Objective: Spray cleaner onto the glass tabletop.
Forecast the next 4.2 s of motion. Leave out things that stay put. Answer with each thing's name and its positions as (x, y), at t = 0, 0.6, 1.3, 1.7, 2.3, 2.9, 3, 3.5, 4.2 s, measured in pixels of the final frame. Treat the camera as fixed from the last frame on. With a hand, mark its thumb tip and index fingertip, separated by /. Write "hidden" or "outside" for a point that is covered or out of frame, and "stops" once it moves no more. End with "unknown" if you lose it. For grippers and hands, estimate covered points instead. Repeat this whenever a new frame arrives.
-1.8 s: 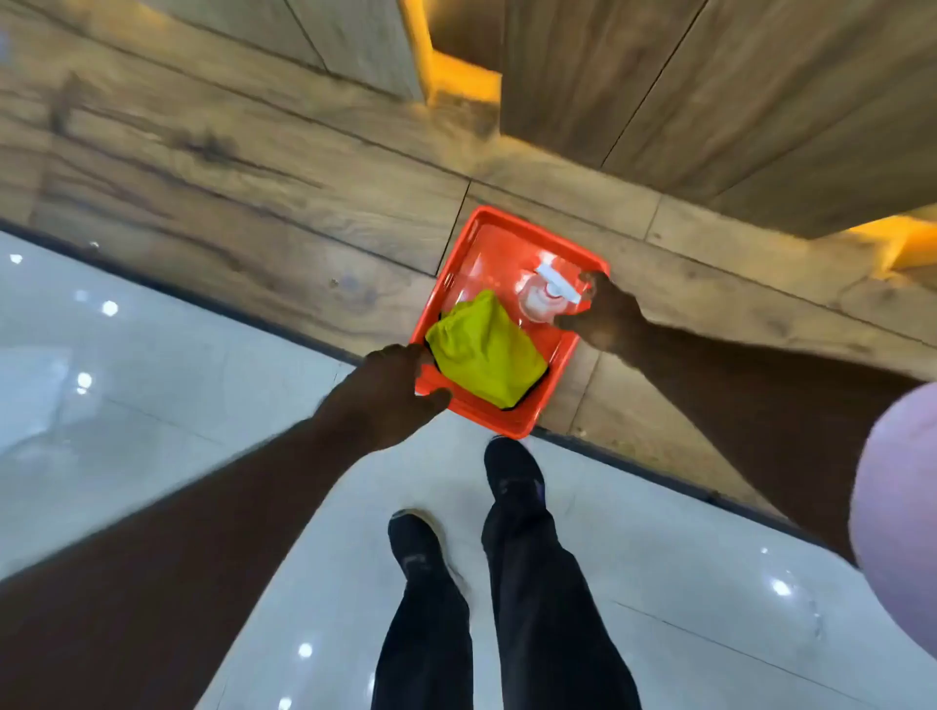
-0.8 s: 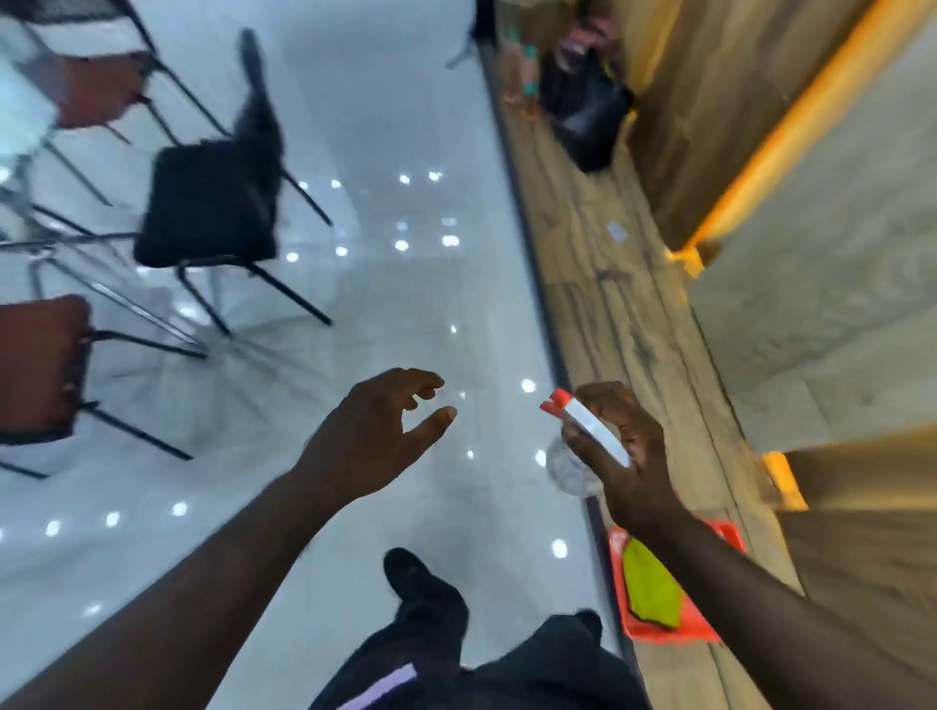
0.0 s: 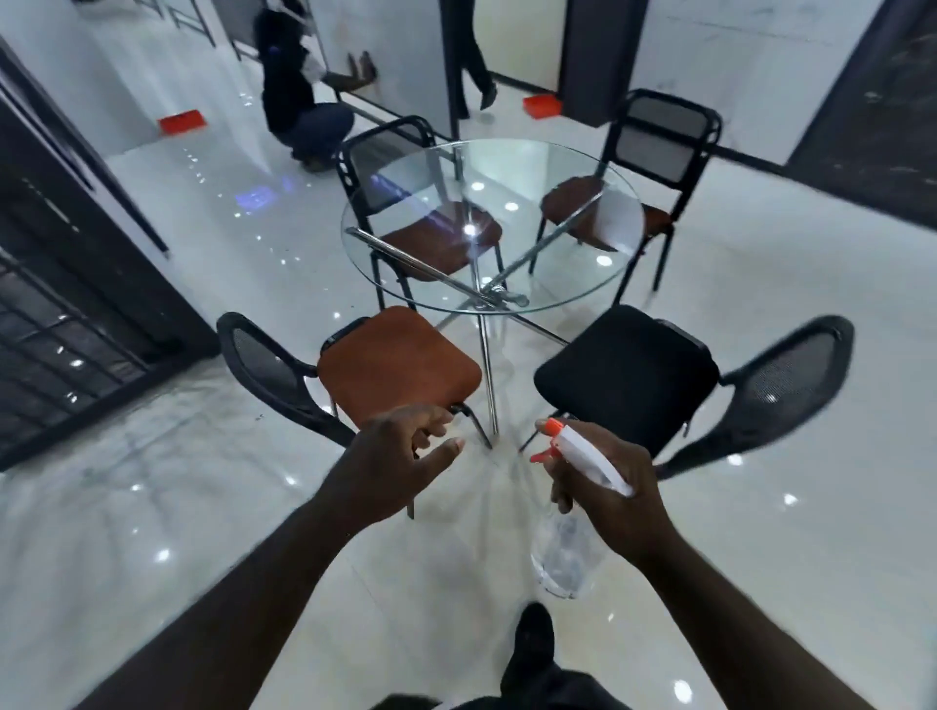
clear spray bottle with white and red trigger: (572, 521) (509, 310) (505, 281) (530, 265) (465, 233) (414, 190) (412, 182) (452, 198) (554, 264)
left hand: (463, 441)/(453, 419) (429, 291)/(424, 287) (428, 319)/(414, 290) (435, 315)/(413, 290) (394, 263)/(379, 256) (378, 264)/(367, 246) (377, 265)/(367, 250) (376, 265)/(368, 249) (474, 301)/(472, 281)
right hand: (554, 455)/(550, 429) (476, 280)/(484, 283) (481, 263)/(482, 258) (496, 253)/(498, 249) (438, 225)/(437, 219) (389, 175)/(393, 175) (390, 165)/(392, 168) (437, 180)/(440, 186) (530, 253)/(532, 247)

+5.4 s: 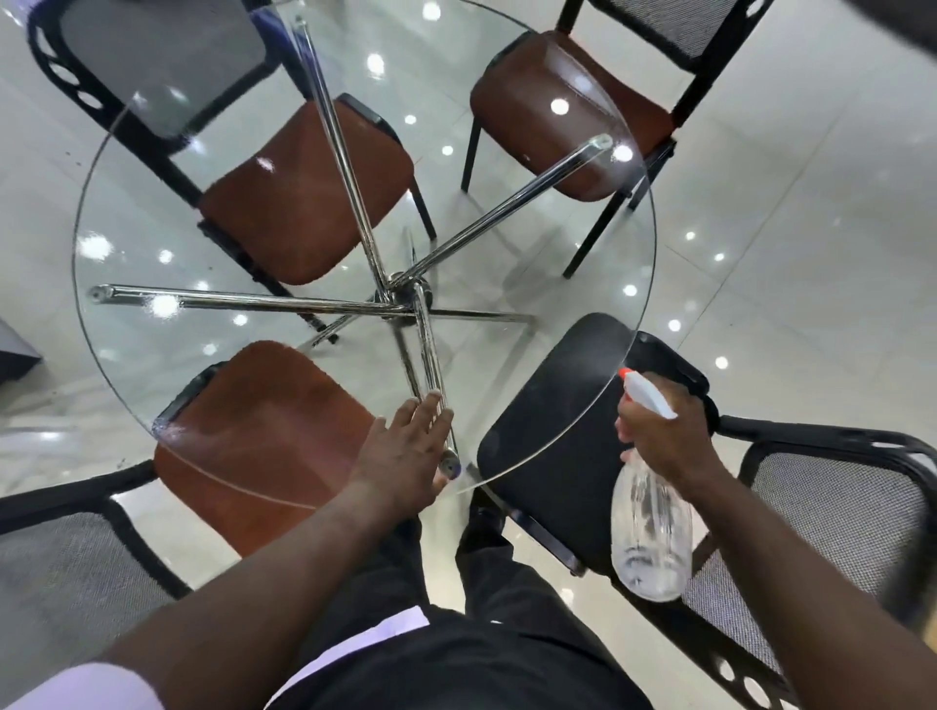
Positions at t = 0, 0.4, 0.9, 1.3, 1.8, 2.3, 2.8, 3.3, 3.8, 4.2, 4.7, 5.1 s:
clear spray bottle with white and red trigger: (651, 495) (581, 411) (605, 432) (621, 503) outside outside outside outside outside outside outside outside
left hand: (450, 471)/(447, 405) (449, 470)/(448, 403) (447, 468)/(448, 402) (450, 501)/(444, 435) (452, 561)/(457, 518) outside outside outside outside outside outside (834, 154)/(798, 156)
right hand: (627, 411)/(628, 412) (529, 328)/(524, 322) (590, 350)/(591, 352) (606, 433)/(613, 438) (620, 670)/(628, 652) outside outside outside outside outside outside (882, 59)/(881, 54)

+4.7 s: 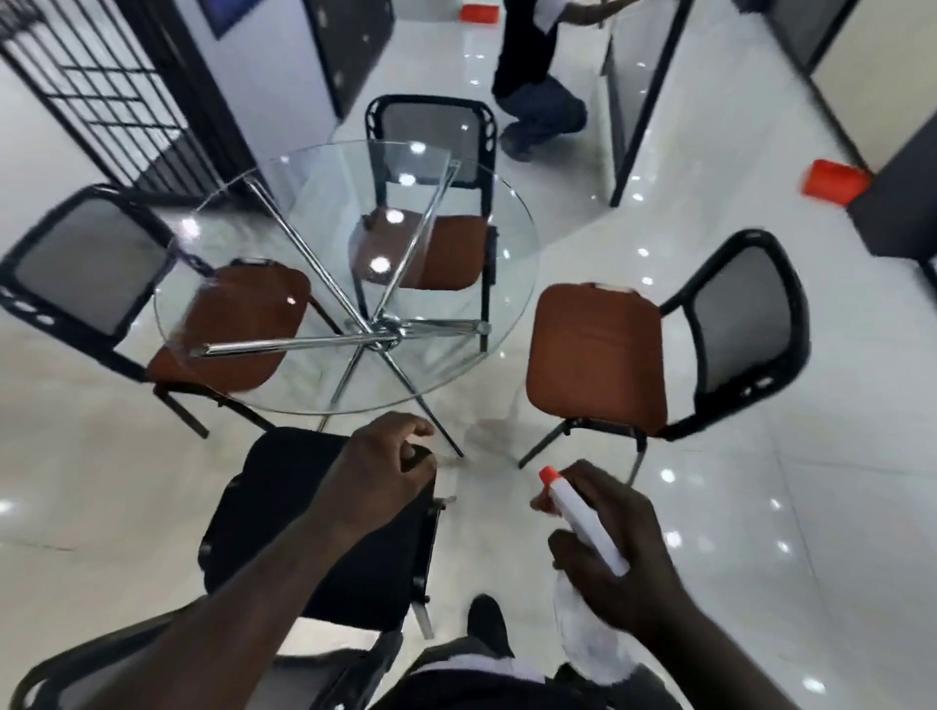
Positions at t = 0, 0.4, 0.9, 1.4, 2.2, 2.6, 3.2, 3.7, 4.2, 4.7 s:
clear spray bottle with white and red trigger: (591, 593) (577, 419) (585, 329) (597, 303) (486, 235) (502, 227) (587, 260) (578, 231) (556, 282) (461, 374)
left hand: (438, 460)/(435, 434) (458, 400)/(446, 381) (500, 378)/(466, 359) (486, 355)/(455, 337) (443, 318)/(413, 296) (441, 303)/(422, 302) (501, 291)/(472, 271) (515, 304)/(491, 277) (465, 356)/(434, 349) (389, 432)/(374, 428)
right hand: (569, 534)/(547, 507) (535, 378)/(528, 369) (540, 307)/(541, 307) (552, 285)/(551, 281) (438, 221)/(442, 224) (471, 210)/(466, 208) (556, 247)/(563, 246) (541, 209)/(545, 213) (519, 283)/(514, 277) (407, 345)/(415, 344)

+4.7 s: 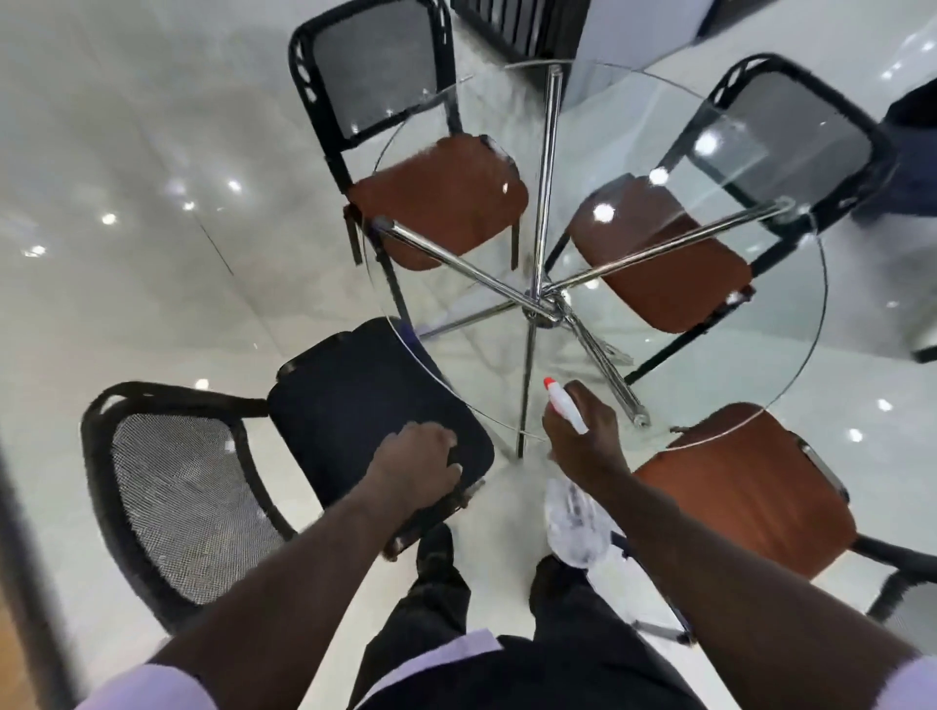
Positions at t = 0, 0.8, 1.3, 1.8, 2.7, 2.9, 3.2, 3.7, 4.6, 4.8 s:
clear spray bottle with white and red trigger: (574, 490) outside outside outside outside outside outside outside (927, 169) (905, 146)
left hand: (462, 463)/(455, 439) outside outside outside outside outside outside outside (825, 267)/(769, 257) (813, 242)/(756, 228)
right hand: (550, 406)/(558, 415) outside unknown

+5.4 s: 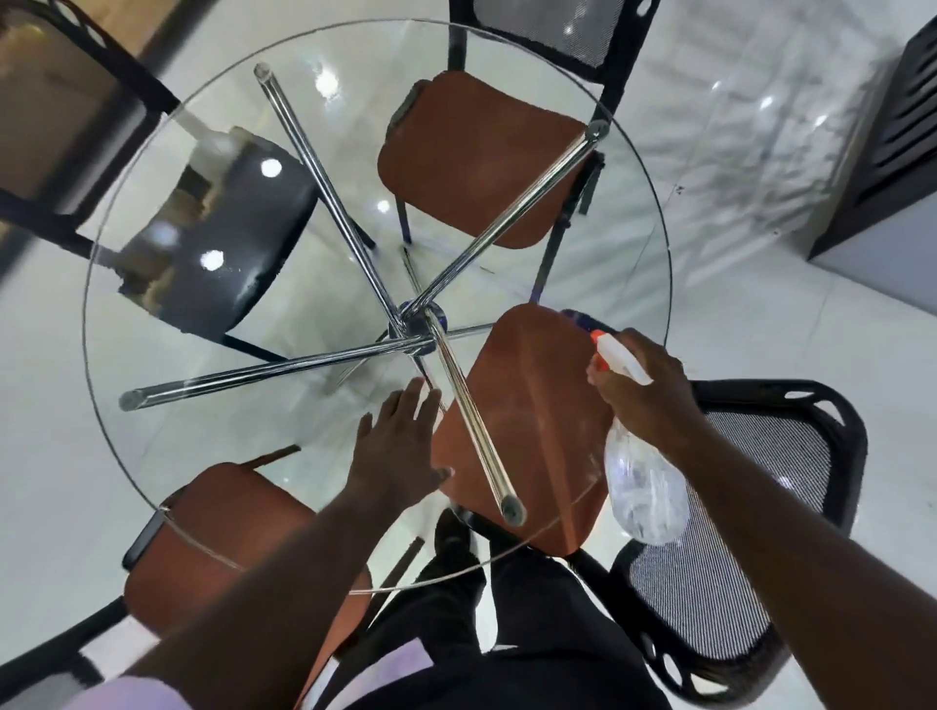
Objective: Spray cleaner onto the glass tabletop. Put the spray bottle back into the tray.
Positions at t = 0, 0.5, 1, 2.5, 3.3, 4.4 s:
clear spray bottle with white and red trigger: (640, 454) (530, 327) (641, 308) (501, 606) outside hidden
left hand: (451, 474)/(431, 389) (450, 452)/(434, 378) (464, 351)/(449, 283) (316, 641)/(273, 569) outside unknown
right hand: (594, 366)/(593, 349) (464, 252)/(464, 249) (604, 215)/(595, 210) (412, 547)/(420, 508) outside unknown

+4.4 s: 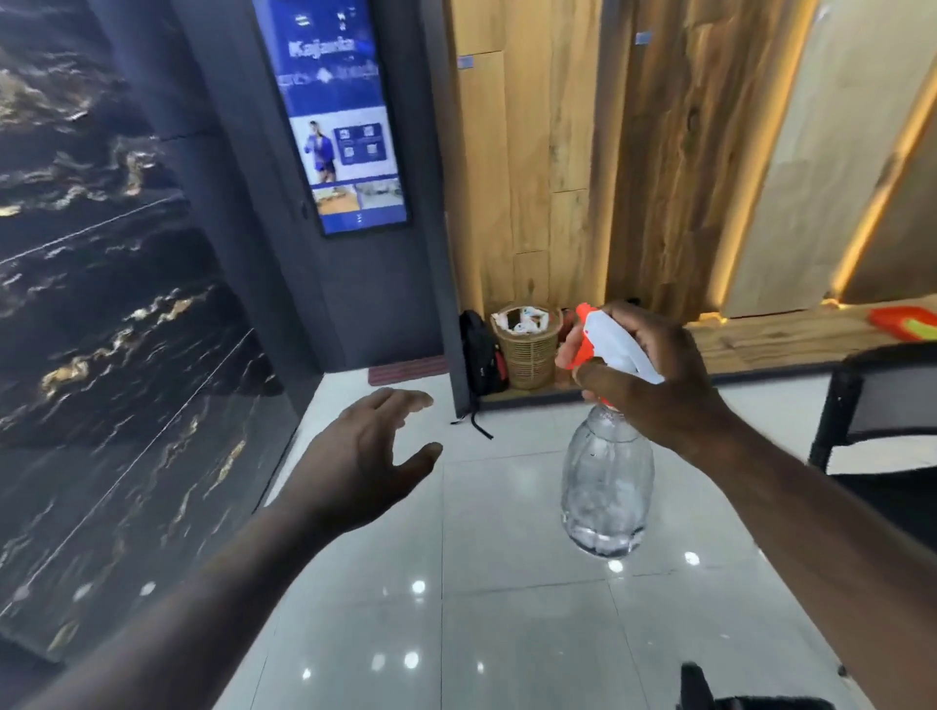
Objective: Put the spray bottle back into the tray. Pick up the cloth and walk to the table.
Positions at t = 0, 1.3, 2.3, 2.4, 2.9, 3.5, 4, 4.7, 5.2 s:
clear spray bottle with white and red trigger: (609, 447) (816, 181) outside outside outside outside outside (932, 292) (932, 292)
left hand: (438, 446)/(426, 401) (743, 165)/(752, 157) outside outside outside outside outside (934, 292)/(926, 294) outside
right hand: (577, 370)/(572, 358) (836, 146)/(842, 145) outside outside outside outside outside (936, 306)/(922, 303) outside

